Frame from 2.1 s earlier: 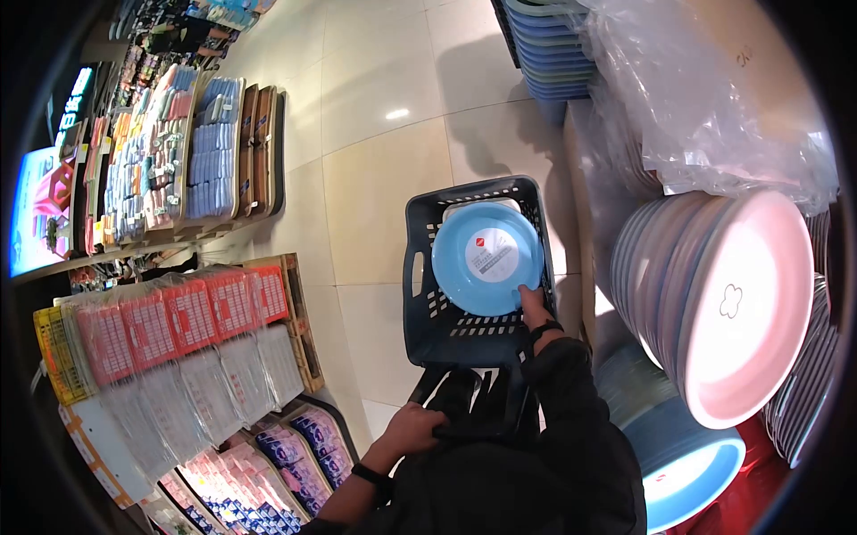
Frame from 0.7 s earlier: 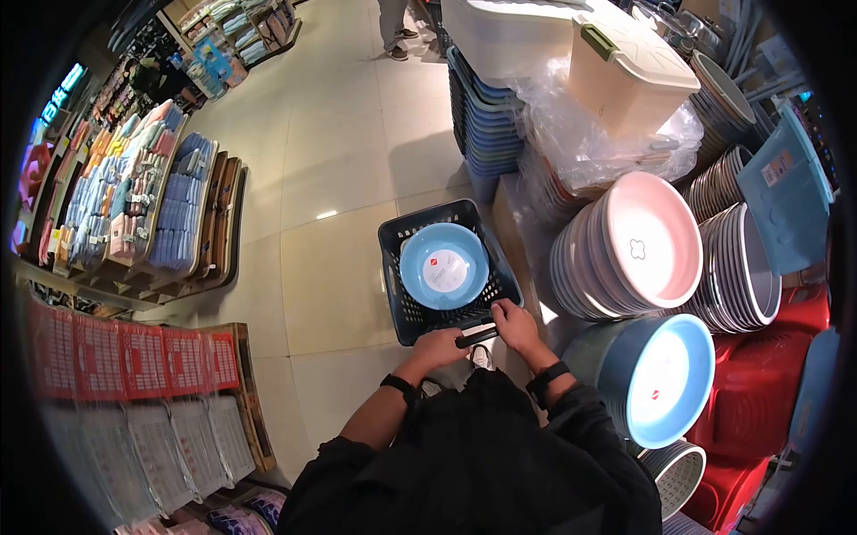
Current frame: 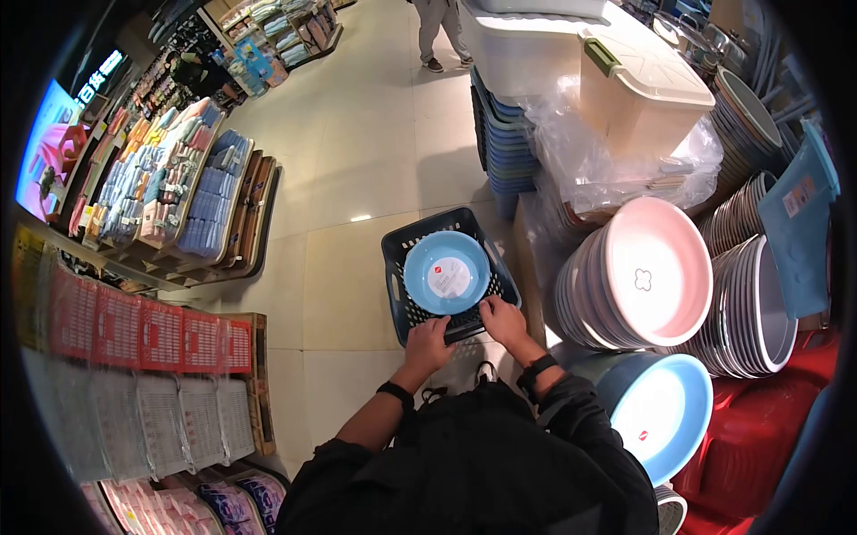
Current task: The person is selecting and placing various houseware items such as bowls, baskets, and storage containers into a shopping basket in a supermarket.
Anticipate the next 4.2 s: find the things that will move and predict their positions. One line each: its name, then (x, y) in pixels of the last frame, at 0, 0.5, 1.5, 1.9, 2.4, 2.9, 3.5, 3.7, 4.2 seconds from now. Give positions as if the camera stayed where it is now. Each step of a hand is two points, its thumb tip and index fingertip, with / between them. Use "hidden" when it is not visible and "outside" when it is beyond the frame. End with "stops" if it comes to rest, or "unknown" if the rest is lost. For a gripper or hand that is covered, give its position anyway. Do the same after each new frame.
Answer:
black wheeled shopping basket: (449, 278) (449, 277) (445, 266) (441, 256) (443, 249) (442, 240) (438, 223) (437, 214) (435, 199)
light blue plastic basin: (447, 272) (448, 272) (443, 260) (440, 249) (443, 243) (445, 236) (440, 217) (439, 207) (439, 195)
left hand: (457, 344)/(450, 320) (455, 344)/(450, 320) (451, 323)/(446, 309) (446, 310)/(441, 297) (439, 298)/(436, 285) (436, 288)/(431, 275) (430, 256)/(427, 248) (429, 239)/(427, 232) (425, 220)/(422, 212)
right hand: (483, 300)/(486, 302) (480, 303)/(484, 304) (478, 282)/(481, 285) (475, 269)/(479, 273) (468, 260)/(470, 263) (464, 251)/(466, 257) (458, 221)/(462, 226) (459, 205)/(463, 211) (463, 186)/(471, 187)

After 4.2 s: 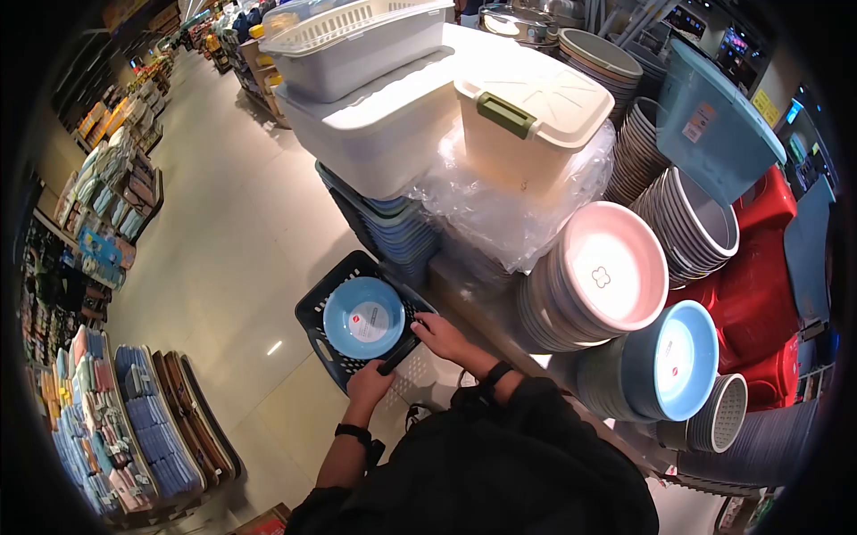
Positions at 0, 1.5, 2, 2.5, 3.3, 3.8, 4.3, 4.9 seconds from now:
black wheeled shopping basket: (363, 322) (335, 280) (335, 280) (335, 280) (335, 280) (335, 280) (337, 293) (343, 305)
light blue plastic basin: (364, 317) (334, 275) (334, 275) (334, 275) (334, 275) (334, 275) (339, 290) (340, 303)
left hand: (394, 370)/(382, 361) (434, 147)/(432, 144) (450, 130)/(444, 132) (452, 138)/(453, 134) (452, 113)/(464, 106) (394, 231)/(399, 217) (357, 328)/(344, 318) (379, 334)/(369, 336)
right hand: (414, 322)/(416, 313) (574, 220)/(591, 212) (560, 200)/(574, 195) unknown

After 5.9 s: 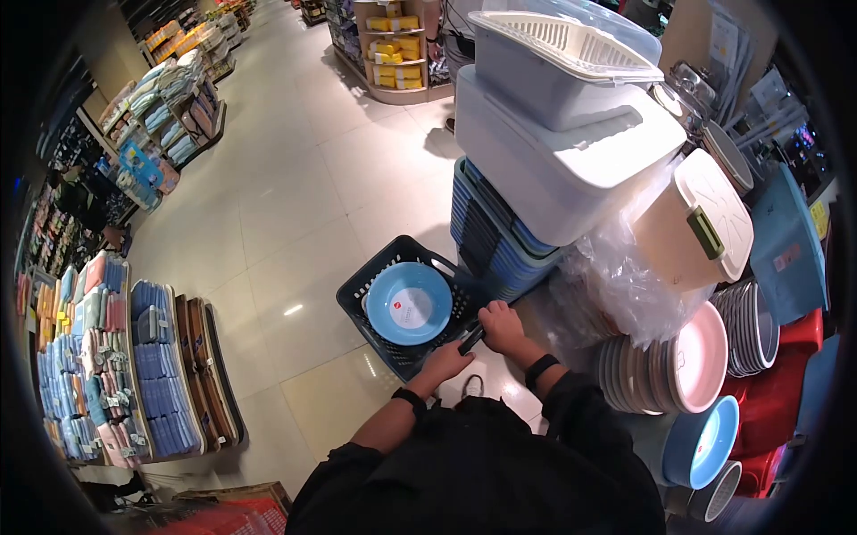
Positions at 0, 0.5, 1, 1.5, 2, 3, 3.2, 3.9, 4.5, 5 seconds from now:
black wheeled shopping basket: (408, 308) (408, 285) (392, 267) (388, 245) (393, 232) (382, 214) (385, 213) (401, 219) (397, 199) (399, 191)
light blue plastic basin: (408, 302) (407, 281) (392, 263) (388, 241) (394, 229) (385, 212) (388, 211) (402, 217) (400, 199) (401, 191)
left hand: (475, 351)/(463, 347) (435, 332)/(428, 327) (421, 312)/(413, 307) (399, 292)/(395, 286) (393, 281)/(389, 275) (377, 256)/(376, 252) (377, 257)/(377, 252) (368, 247)/(368, 239) (369, 228)/(370, 223) (365, 214)/(367, 210)
right hand: (487, 325)/(484, 316) (456, 312)/(459, 304) (442, 293)/(441, 285) (423, 279)/(426, 272) (416, 271)/(419, 259) (401, 248)/(404, 241) (401, 250)/(404, 243) unknown

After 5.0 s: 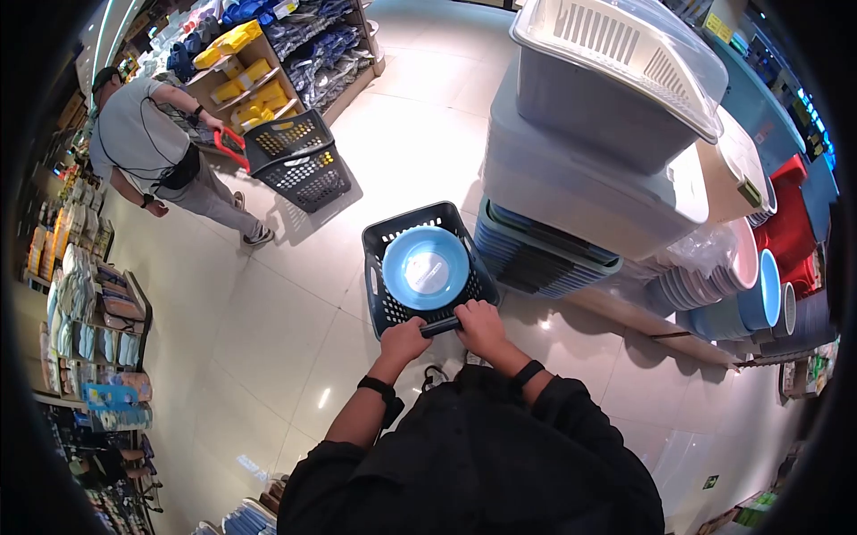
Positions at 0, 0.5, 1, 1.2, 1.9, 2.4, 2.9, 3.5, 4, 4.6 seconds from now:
black wheeled shopping basket: (427, 272) (427, 253) (417, 231) (418, 219) (438, 180) (443, 161) (443, 136) (444, 121) (445, 113) (457, 96)
light blue plastic basin: (426, 267) (429, 249) (416, 226) (416, 213) (440, 177) (443, 156) (443, 131) (444, 116) (446, 107) (455, 90)
left hand: (430, 334)/(422, 324) (404, 315)/(400, 305) (396, 284)/(394, 273) (394, 264)/(396, 253) (403, 213)/(403, 205) (412, 189)/(409, 183) (436, 155)/(430, 150) (436, 130)/(430, 127) (427, 114)/(424, 112) (469, 69)/(472, 79)
right hand: (460, 323)/(460, 312) (441, 305)/(442, 295) (430, 278)/(432, 267) (428, 261)/(431, 249) (433, 214)/(438, 205) (440, 185)/(444, 175) (460, 153)/(463, 142) (449, 197)/(462, 200) (467, 243)/(476, 256) (467, 255)/(463, 268)

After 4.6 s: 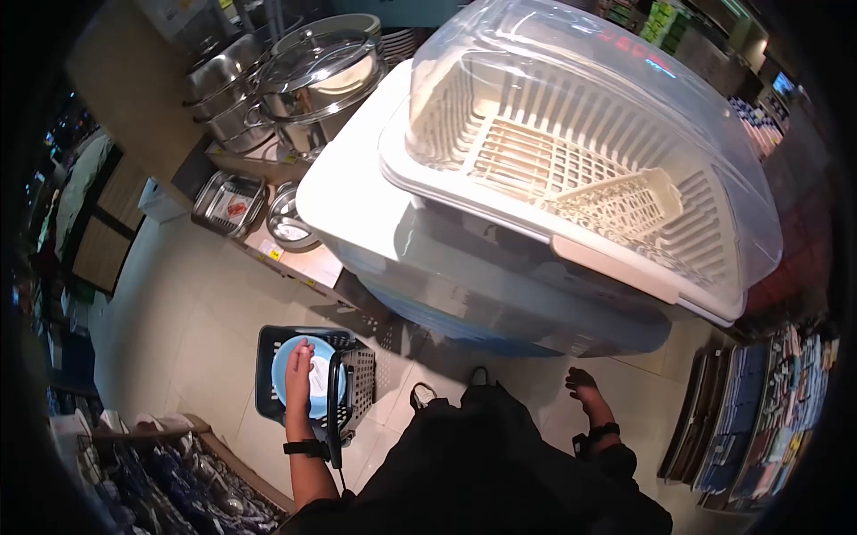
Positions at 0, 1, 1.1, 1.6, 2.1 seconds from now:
left hand: (303, 344)/(306, 338) (325, 219)/(338, 223) (328, 215)/(340, 220) (259, 157)/(297, 143) (399, 155)/(430, 145)

